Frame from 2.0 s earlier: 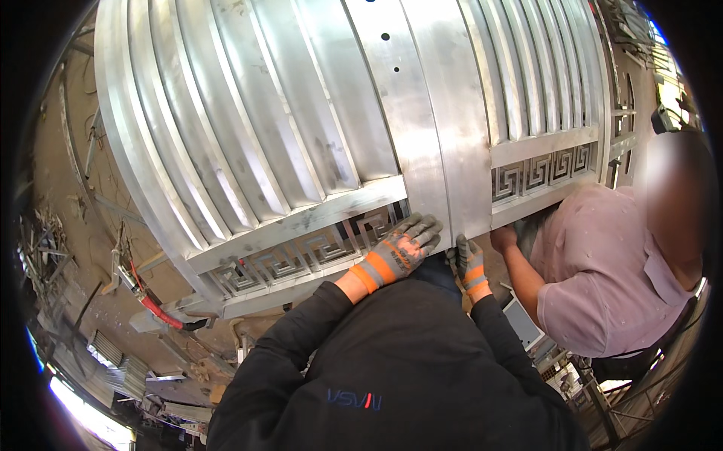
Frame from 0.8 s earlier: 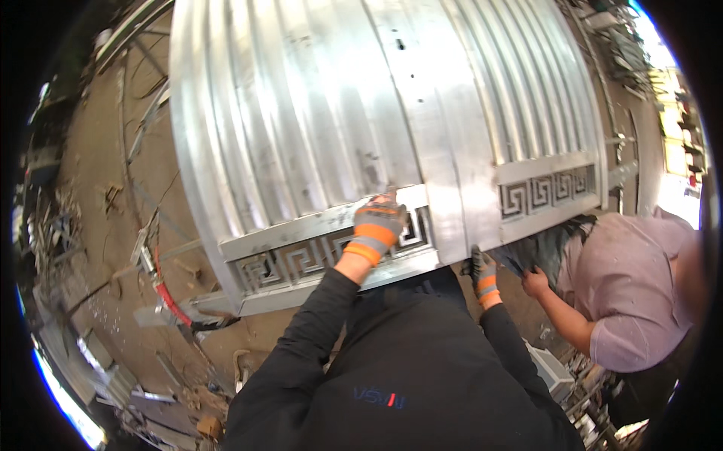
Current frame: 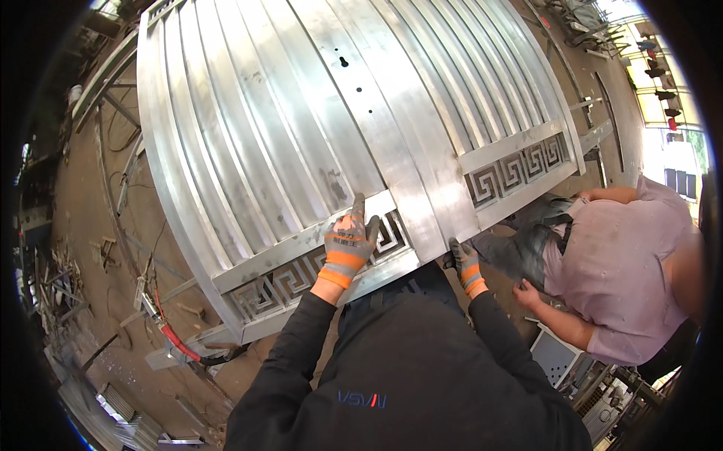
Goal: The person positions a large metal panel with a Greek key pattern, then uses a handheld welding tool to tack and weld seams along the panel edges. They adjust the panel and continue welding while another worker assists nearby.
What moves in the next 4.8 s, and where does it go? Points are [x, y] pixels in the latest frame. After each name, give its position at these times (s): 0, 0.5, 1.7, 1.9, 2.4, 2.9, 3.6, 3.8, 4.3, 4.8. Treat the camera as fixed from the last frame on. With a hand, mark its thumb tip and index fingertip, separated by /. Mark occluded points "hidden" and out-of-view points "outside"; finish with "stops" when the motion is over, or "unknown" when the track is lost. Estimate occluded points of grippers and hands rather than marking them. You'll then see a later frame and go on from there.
left hand: [372, 224]/[355, 201] [437, 264]/[447, 241] [391, 296]/[394, 278] [383, 300]/[384, 284] [372, 217]/[354, 180] [366, 232]/[371, 213] [419, 261]/[433, 234] [414, 258]/[426, 232] [423, 260]/[433, 228] [434, 259]/[446, 228]
right hand: [453, 240]/[449, 245] [456, 242]/[450, 241] [431, 308]/[429, 303] [421, 332]/[424, 328] [404, 349]/[403, 344] [376, 315]/[383, 303] [435, 250]/[433, 249] [432, 235]/[431, 232] [430, 237]/[427, 235] [456, 249]/[457, 244]

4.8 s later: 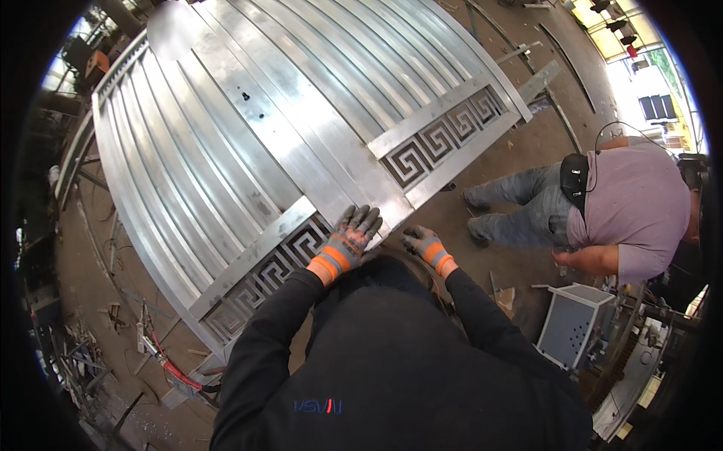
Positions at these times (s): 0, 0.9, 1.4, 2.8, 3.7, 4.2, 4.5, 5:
Greek key metal panel without holes: [350, 62] [361, 31] [379, 58] [369, 50] [331, 60] stops
left hand: [376, 251]/[380, 218] [387, 242]/[386, 213] [382, 246]/[380, 216] [365, 202]/[333, 160] [373, 270]/[355, 249] [353, 375]/[345, 369] [346, 384]/[342, 384] [295, 363]/[286, 358]
right hand: [401, 236]/[404, 231] [410, 172]/[411, 147] [408, 170]/[407, 152] [414, 167]/[410, 154] [409, 154]/[405, 134] [406, 216]/[403, 200] [385, 304]/[383, 286] [393, 316]/[395, 300]

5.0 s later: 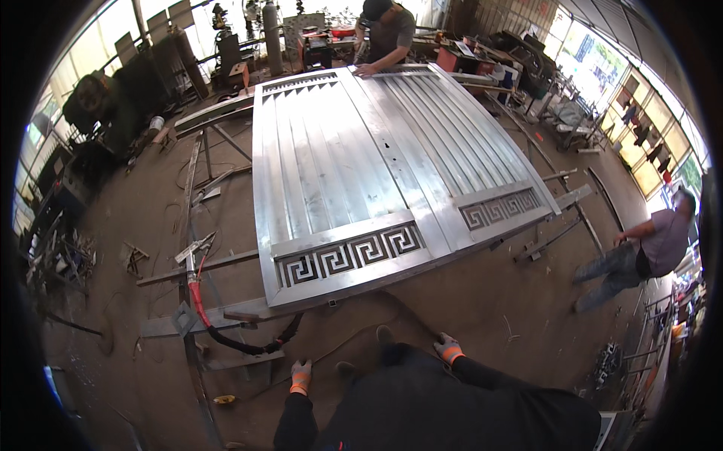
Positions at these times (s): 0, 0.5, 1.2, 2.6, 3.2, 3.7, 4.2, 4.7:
left hand: [316, 362]/[307, 357] [338, 387]/[330, 386] outside unknown
right hand: [432, 343]/[437, 332] [418, 330]/[422, 323] [324, 389]/[321, 378] outside unknown

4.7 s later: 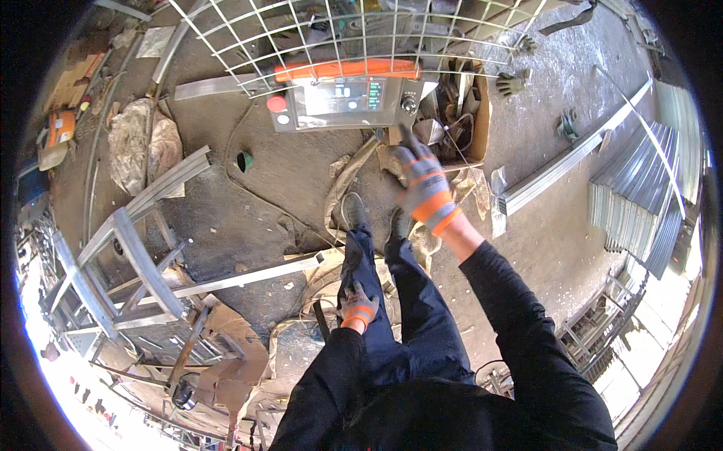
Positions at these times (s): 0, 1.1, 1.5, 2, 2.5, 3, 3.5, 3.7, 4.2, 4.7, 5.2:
wire mesh guard: [356, 32] [356, 32] [356, 32] [356, 32] [356, 32] [356, 32] outside outside [324, 281] stops
left hand: [376, 296]/[356, 279] [372, 292]/[357, 279] [372, 290]/[357, 278] [375, 290]/[360, 279] [375, 289]/[360, 279] [375, 289]/[360, 279] [348, 315]/[334, 309] [352, 371]/[344, 367] [384, 401]/[386, 395] outside/[315, 448] [356, 388]/[355, 378]
right hand: [389, 170]/[396, 142] [356, 163]/[360, 140] [359, 155]/[363, 130] [353, 162]/[359, 143] [351, 163]/[354, 141] [368, 160]/[373, 137] outside [481, 76]/[474, 34] [344, 342]/[342, 333] [271, 423]/[266, 419] [331, 449]/[335, 448]

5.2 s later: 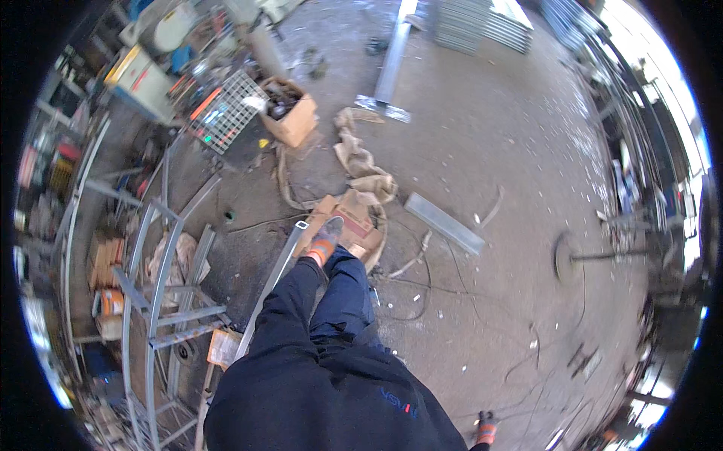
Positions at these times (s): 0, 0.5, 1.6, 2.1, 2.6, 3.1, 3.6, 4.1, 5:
wire mesh guard: [229, 112] [226, 110] [201, 101] stops
left hand: [337, 229]/[334, 227] [216, 145]/[218, 150] [193, 144]/[190, 150] [258, 191]/[254, 198] stops
right hand: [474, 412]/[483, 409] [308, 193]/[309, 185] [219, 123]/[219, 118] [221, 127]/[222, 121] [221, 126]/[222, 121] [215, 129]/[216, 124] [218, 131]/[216, 126] [222, 126]/[220, 121] [226, 124]/[226, 120]

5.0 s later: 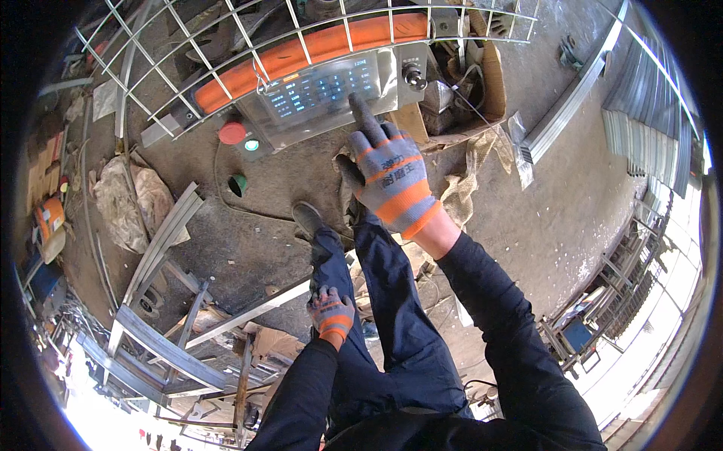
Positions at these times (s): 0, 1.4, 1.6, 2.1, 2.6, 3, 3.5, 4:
wire mesh guard: [296, 32] [296, 32] outside outside hidden hidden hidden hidden
left hand: [346, 298]/[333, 291] [340, 297]/[329, 289] [327, 312]/[311, 302] [419, 398]/[416, 396] [434, 407]/[434, 403] [371, 446]/[372, 443] outside outside
right hand: [346, 164]/[352, 138] [416, 64]/[447, 14] unknown

